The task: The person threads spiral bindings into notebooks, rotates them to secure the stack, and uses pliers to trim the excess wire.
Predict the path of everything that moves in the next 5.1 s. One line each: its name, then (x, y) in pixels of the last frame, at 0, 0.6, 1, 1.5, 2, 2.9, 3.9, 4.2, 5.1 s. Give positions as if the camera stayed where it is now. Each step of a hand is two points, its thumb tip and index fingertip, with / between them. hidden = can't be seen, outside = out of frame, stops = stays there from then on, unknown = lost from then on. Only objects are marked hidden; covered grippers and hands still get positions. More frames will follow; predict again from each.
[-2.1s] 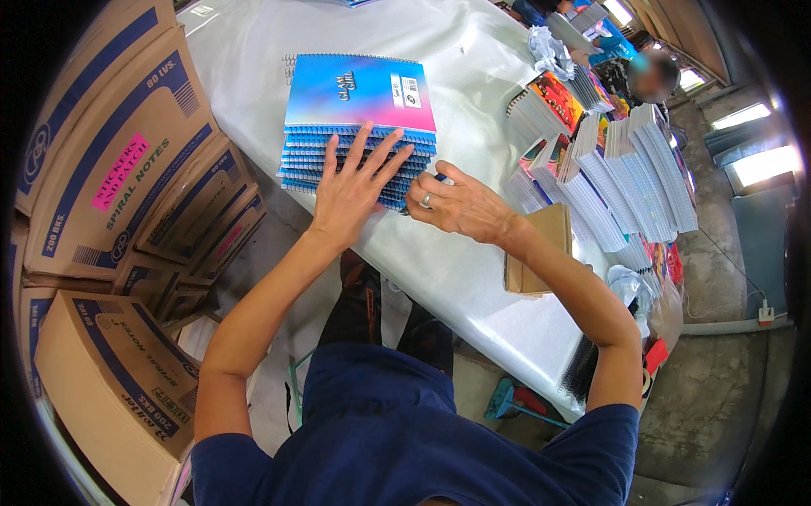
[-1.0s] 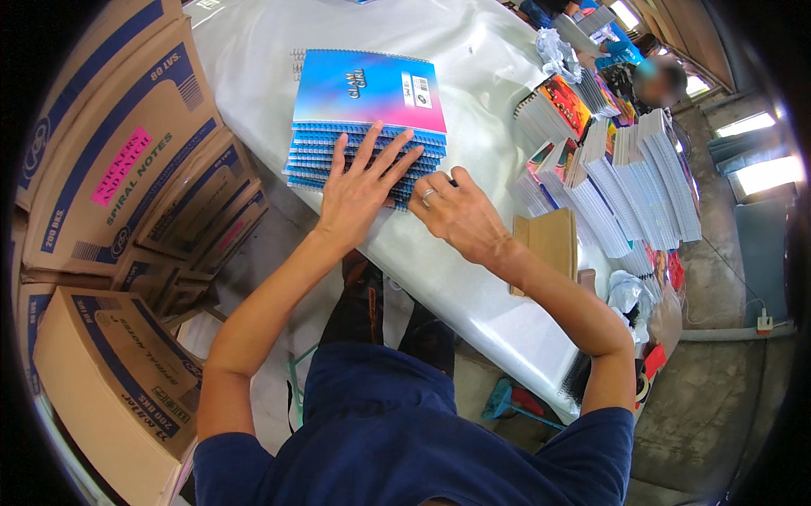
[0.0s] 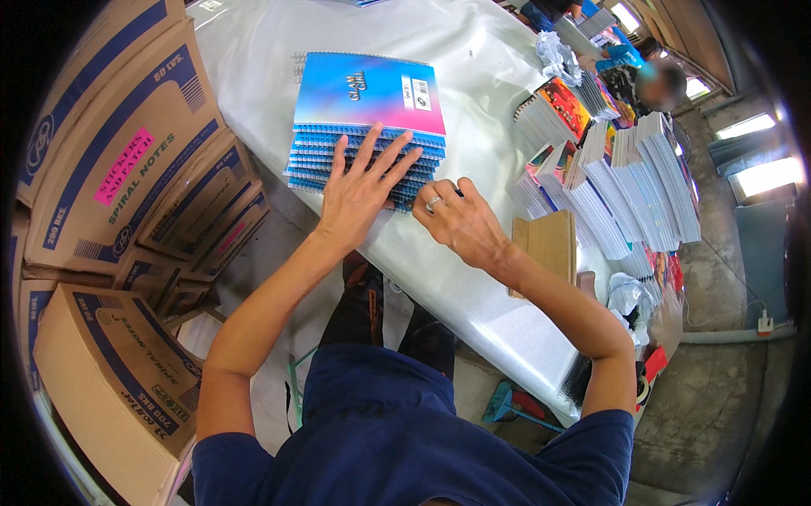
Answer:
stack of blue and pink spiral notebooks: (367, 119) (367, 119) (367, 119) (371, 118) (385, 151) (377, 143) (430, 157) stops
blue-handled pliers: (450, 194) (450, 214) (504, 211) (517, 225) (517, 225) (517, 225) (452, 222) (446, 207) (444, 208)
left hand: (387, 203)/(420, 151) (388, 193)/(421, 150) (371, 204)/(338, 155) (327, 194)/(310, 175) (334, 92)/(334, 119) (368, 76)/(348, 84) (450, 178)/(465, 181) (448, 173)/(479, 185) (440, 174)/(477, 189)
right hand: (442, 217)/(427, 205) (433, 229)/(433, 220) (486, 212)/(496, 199) (425, 150)/(414, 126) (354, 282)/(374, 229) (340, 190)/(355, 155) (470, 206)/(411, 209) (463, 190)/(405, 200) (455, 198)/(402, 211)

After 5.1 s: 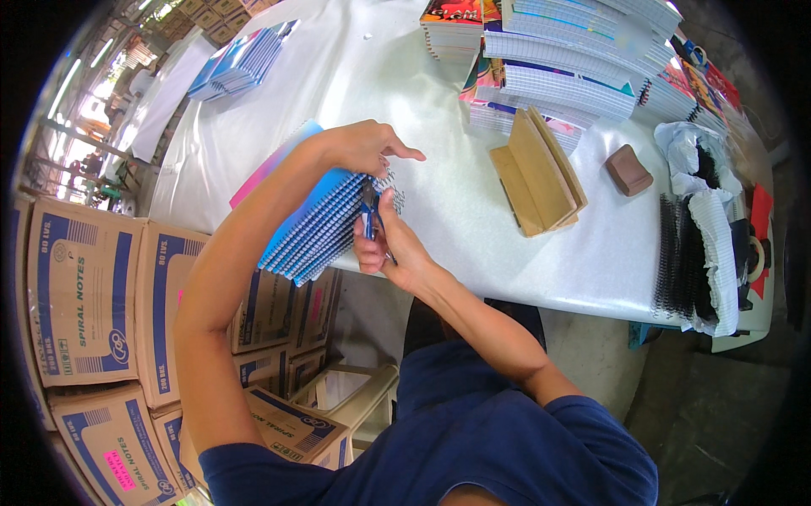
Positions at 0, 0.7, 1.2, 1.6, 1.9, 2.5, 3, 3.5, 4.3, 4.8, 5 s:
blue-handled pliers: (373, 215) (376, 227) (380, 229) (382, 236) (382, 231) (386, 233) (390, 241) (389, 241) (389, 240) (387, 253) (385, 253)
left hand: (377, 177)/(424, 159) (379, 186)/(423, 165) (384, 184)/(417, 175) (385, 193)/(416, 189) (382, 197)/(415, 190) (386, 195)/(415, 187) (387, 193)/(417, 184) (387, 195)/(421, 182) (390, 202)/(421, 185) stops
right hand: (394, 190)/(358, 235) (398, 198)/(354, 237) (403, 196)/(367, 238) (405, 208)/(367, 251) (405, 207)/(370, 251) (409, 212)/(380, 252) (410, 212)/(372, 251) (409, 210)/(375, 250) (408, 217)/(379, 256) (405, 220)/(369, 259) (402, 222)/(369, 262)

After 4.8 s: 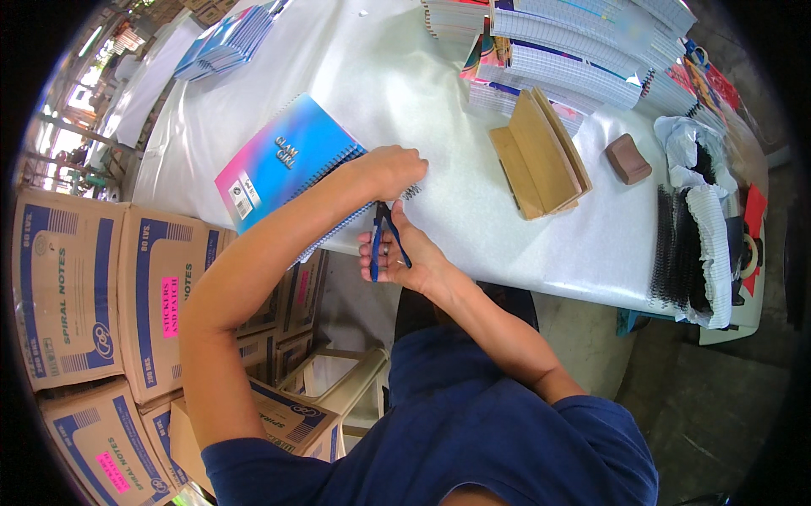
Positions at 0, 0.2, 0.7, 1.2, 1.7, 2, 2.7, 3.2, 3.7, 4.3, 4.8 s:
stack of blue and pink spiral notebooks: (298, 176) (298, 176) (298, 176) (298, 176) (298, 176) (298, 176) (296, 178) (297, 157) (280, 167) (274, 172) (274, 172)
blue-handled pliers: (384, 233) (382, 233) (387, 231) (501, 191) (501, 191) (501, 191) (501, 191) (443, 198) (372, 143) (317, 145) (320, 155)
left hand: (386, 184)/(416, 165) (385, 183)/(416, 165) (387, 186)/(416, 166) (402, 175)/(441, 144) (331, 174)/(323, 118) (237, 250)/(208, 231) (299, 255)/(280, 251) (272, 228)/(244, 245) (320, 167)/(303, 145) (321, 165)/(309, 145) (326, 167)/(312, 143)
right hand: (400, 199)/(361, 240) (396, 201)/(361, 243) (397, 200)/(376, 236) (430, 214)/(453, 154) (401, 194)/(400, 185) (533, 151)/(536, 129) (599, 184)/(591, 170) (456, 236)/(437, 194) (422, 147)/(385, 138) (373, 126)/(342, 144) (378, 140)/(352, 134)

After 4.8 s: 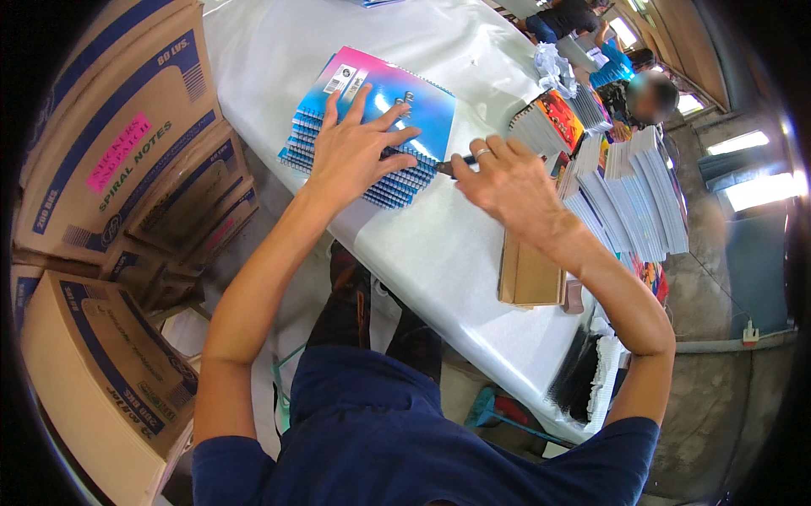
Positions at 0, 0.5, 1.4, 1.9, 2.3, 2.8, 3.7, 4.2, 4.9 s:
blue-handled pliers: (466, 163) (465, 175) (458, 177) (457, 172) (443, 196) (448, 180) (432, 203) (430, 210) (426, 212)
left hand: (410, 161)/(414, 132) (409, 162)/(415, 129) (401, 180)/(422, 128) (395, 180)/(420, 125) (390, 179)/(420, 126) (392, 187)/(422, 129) (384, 192)/(417, 134) (384, 196)/(419, 135) (380, 203)/(418, 140)
right hand: (481, 183)/(466, 161) (478, 193)/(468, 174) (473, 192)/(456, 179) (472, 191)/(448, 177) (464, 217)/(459, 206) (454, 198)/(428, 185) (445, 225)/(439, 211) (441, 221)/(434, 213) (429, 227)/(426, 217)

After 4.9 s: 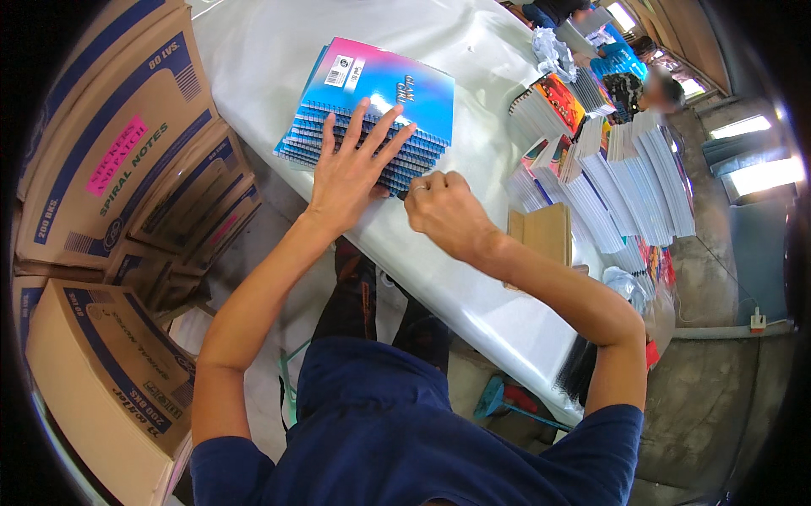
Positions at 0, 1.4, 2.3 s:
stack of blue and pink spiral notebooks: (371, 114) (371, 114) (392, 99)
blue-handled pliers: (428, 200) (465, 236) (465, 236)
left hand: (381, 192)/(416, 127) (343, 167)/(310, 152) (350, 47)/(367, 70)
right hand: (431, 215)/(428, 205) (456, 212)/(474, 176) (472, 86)/(434, 100)

